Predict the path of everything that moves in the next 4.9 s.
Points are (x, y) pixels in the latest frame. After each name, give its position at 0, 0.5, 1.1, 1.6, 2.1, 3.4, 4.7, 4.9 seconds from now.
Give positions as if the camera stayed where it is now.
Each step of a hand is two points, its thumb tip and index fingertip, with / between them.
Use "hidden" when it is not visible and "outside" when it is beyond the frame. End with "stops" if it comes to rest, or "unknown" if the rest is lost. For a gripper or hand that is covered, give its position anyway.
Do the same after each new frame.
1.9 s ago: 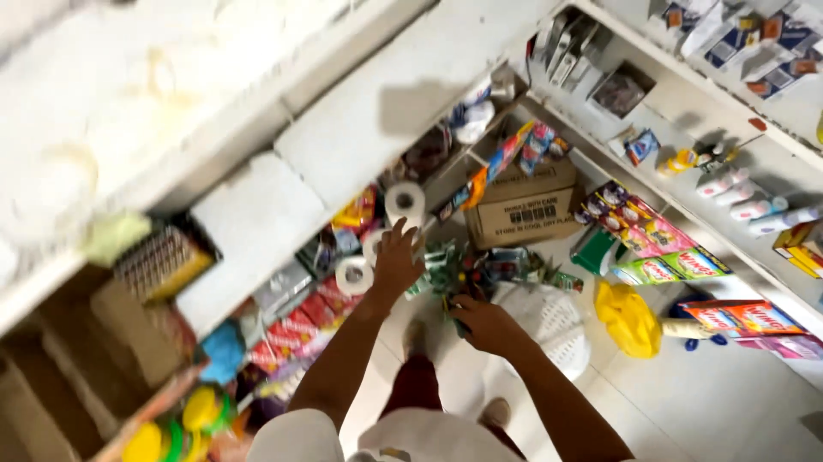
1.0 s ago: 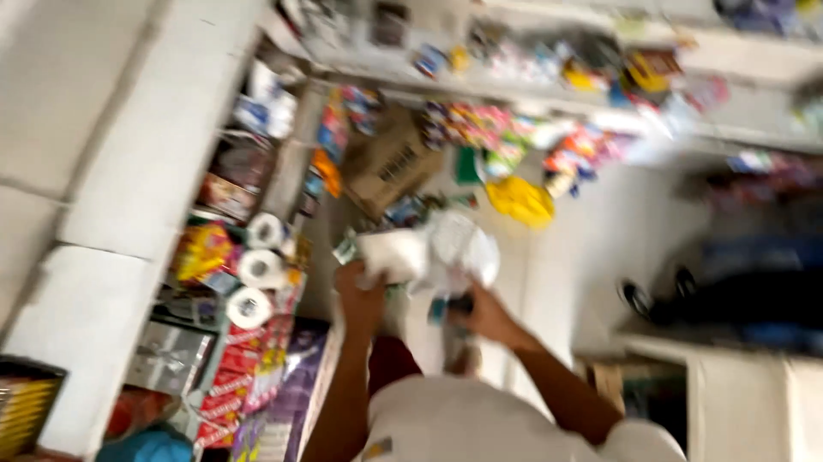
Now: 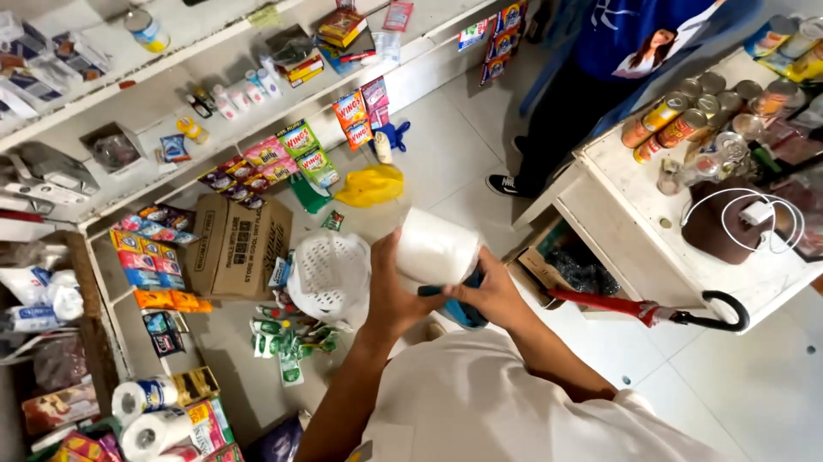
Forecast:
plastic-wrapped toilet paper roll: (437, 249) (352, 297) (387, 316) (395, 296) (392, 305) (352, 336) (362, 310) (370, 303)
blue, teal and grey cloth: (460, 303) (424, 344) (388, 279) (403, 304) (389, 283) (353, 307) (352, 294) (383, 274)
left hand: (457, 290)/(398, 231) (349, 331)/(336, 287) (416, 331)/(364, 274) (408, 339)/(367, 256) (411, 314)/(346, 244) (333, 310)/(320, 260) (349, 311)/(354, 284) (349, 313)/(361, 281)
right hand: (439, 293)/(450, 249) (443, 350)/(382, 300) (413, 349)/(389, 311) (437, 337)/(403, 303) (436, 346)/(382, 280) (373, 375)/(341, 333) (376, 350)/(347, 300) (397, 315)/(373, 260)

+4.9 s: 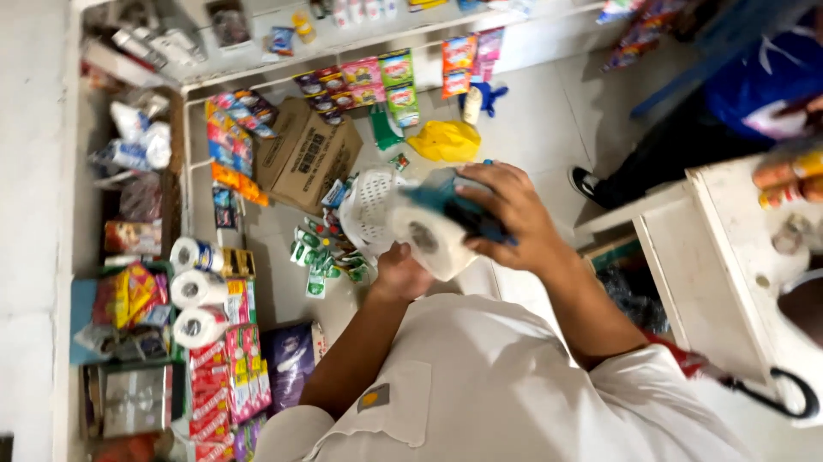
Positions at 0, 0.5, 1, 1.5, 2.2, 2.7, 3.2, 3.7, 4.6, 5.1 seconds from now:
plastic-wrapped toilet paper roll: (435, 235) (536, 262) (650, 461) (611, 452) (514, 236) (397, 205) (428, 207) (453, 137) (481, 156) (480, 146)
blue, teal and grey cloth: (460, 208) (577, 273) outside outside (511, 257) (402, 231) (438, 209) (513, 198) stops
left hand: (405, 242)/(426, 214) (526, 273)/(556, 228) (603, 410)/(625, 394) (542, 454)/(613, 448) (487, 268)/(507, 246) (370, 217)/(417, 194) (424, 203)/(443, 200) (447, 148)/(432, 105) (466, 166)/(462, 122) (470, 161)/(461, 120)
right hand: (461, 253)/(454, 191) (514, 308)/(578, 253) (605, 452)/outside (578, 448)/outside (486, 298)/(494, 257) (410, 286)/(385, 246) (457, 258)/(423, 224) (500, 197)/(523, 156) (495, 181)/(513, 152) (496, 175)/(510, 154)

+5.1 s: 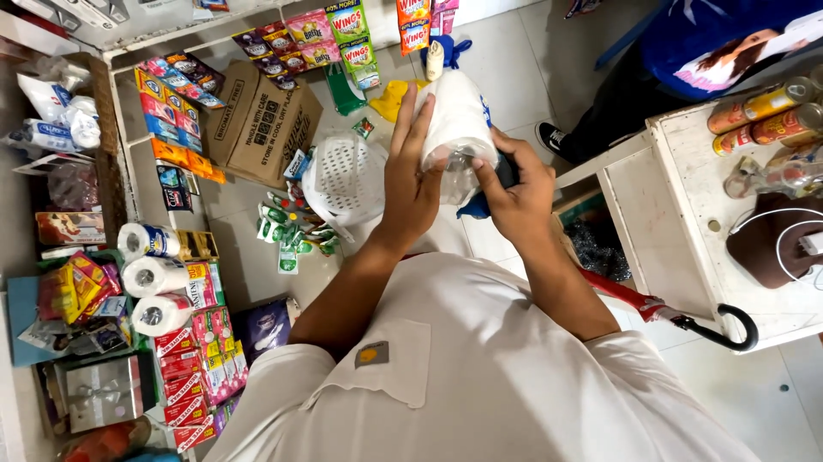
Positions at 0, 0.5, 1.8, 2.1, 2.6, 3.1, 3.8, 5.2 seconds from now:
plastic-wrapped toilet paper roll: (458, 131) (460, 136) (464, 149) (469, 164) (449, 173) (432, 180) (436, 179) (406, 185)
blue, teal and grey cloth: (491, 184) (495, 181) (475, 214) (483, 216) (455, 229) (485, 211) (480, 237) (479, 210)
left hand: (447, 151)/(435, 100) (452, 160)/(437, 107) (447, 174)/(437, 123) (471, 246)/(443, 132) (465, 208)/(468, 159) (448, 175)/(424, 184) (409, 193)/(388, 119) (332, 152)/(366, 132)
right hand: (476, 162)/(491, 138) (480, 160)/(495, 144) (454, 197)/(470, 199) (463, 199)/(480, 205) (441, 217)/(451, 214) (466, 186)/(491, 202) (485, 168)/(458, 175) (460, 236)/(463, 136)

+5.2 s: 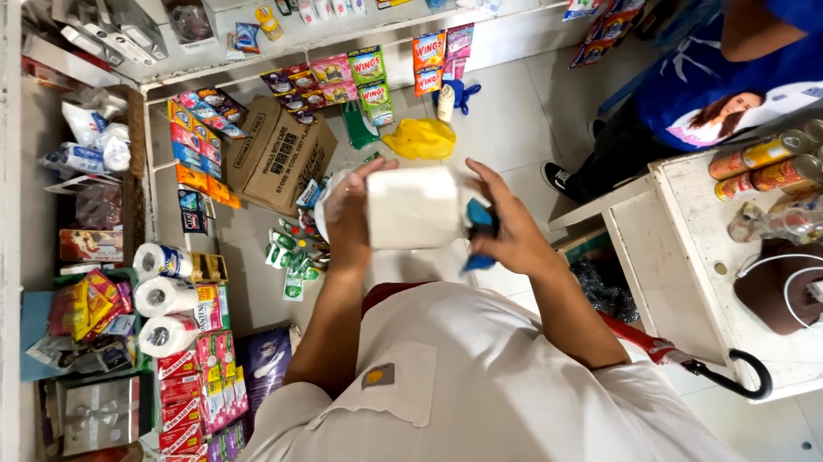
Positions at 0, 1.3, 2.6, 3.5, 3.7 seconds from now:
plastic-wrapped toilet paper roll: (413, 208) (436, 210) (465, 197) (441, 213) (447, 196)
blue, teal and grey cloth: (481, 234) (504, 226) (509, 228) (475, 197) (490, 194)
left hand: (346, 176)/(378, 159) (376, 194)/(399, 153) (393, 225)/(403, 151) (440, 235)/(421, 173) (449, 272)/(422, 167)
right hand: (463, 257)/(468, 164) (473, 247)/(465, 227) (486, 221)/(488, 194) (452, 250)/(468, 187) (461, 240)/(484, 179)

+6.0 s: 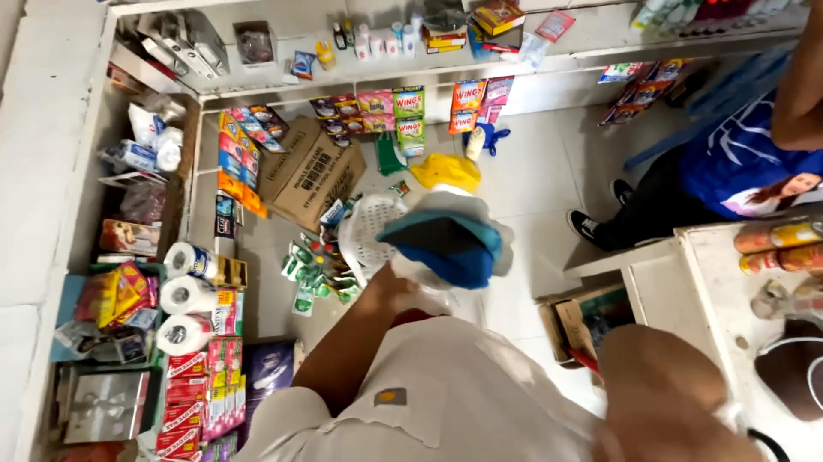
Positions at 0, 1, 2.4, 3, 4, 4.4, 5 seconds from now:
plastic-wrapped toilet paper roll: (440, 237) (401, 271) (384, 290) hidden hidden (402, 253) (369, 230)
blue, teal and grey cloth: (445, 244) (379, 260) (370, 265) (364, 266) (370, 250) (407, 268) (360, 260)
left hand: (432, 299)/(470, 227) (388, 282)/(410, 265) (345, 248)/(377, 245) (386, 261)/(397, 260) (379, 246)/(411, 239) (382, 247)/(414, 238) (371, 239)/(401, 227)
right hand: (600, 389)/(618, 402) (374, 308)/(388, 233) (354, 319)/(371, 233) (351, 324)/(362, 252) (359, 300)/(370, 232) (436, 256)/(430, 246) (350, 297)/(348, 265)

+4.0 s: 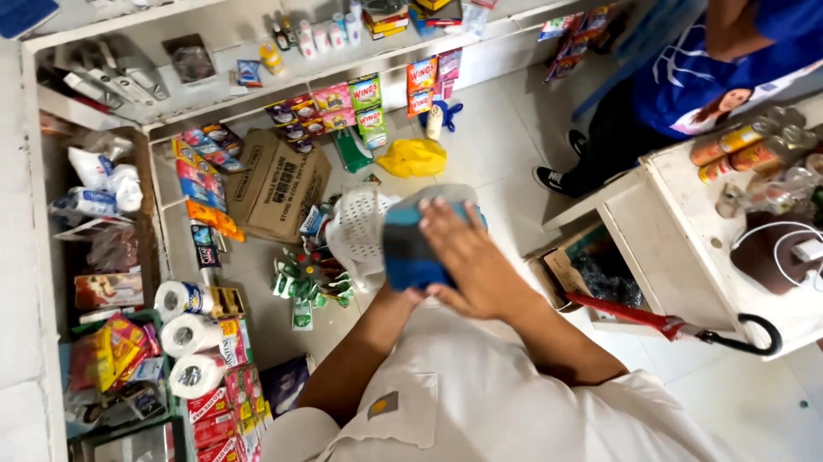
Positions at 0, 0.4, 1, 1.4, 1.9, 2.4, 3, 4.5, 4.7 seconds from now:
plastic-wrapped toilet paper roll: hidden (432, 242) (395, 226) (399, 226) (405, 227) (410, 239) (410, 244) (405, 249) (397, 243)
blue, teal and grey cloth: (424, 240) (463, 250) (417, 251) (421, 246) (422, 236) (442, 242) (450, 237) (441, 239) (442, 242)
left hand: (405, 241)/(434, 227) (412, 240)/(439, 224) (400, 235)/(426, 216) (395, 236)/(423, 216) (334, 302)/(363, 280) (387, 252)/(417, 227) (392, 248)/(418, 230) (394, 234)/(414, 236) (425, 282)/(396, 235)
right hand: (427, 292)/(419, 222) (489, 231)/(481, 223) (418, 290)/(405, 260) (405, 304)/(399, 281) (413, 306)/(403, 261) (411, 312)/(400, 261) (442, 263)/(439, 208) (426, 292)/(421, 230) (428, 283)/(427, 222)

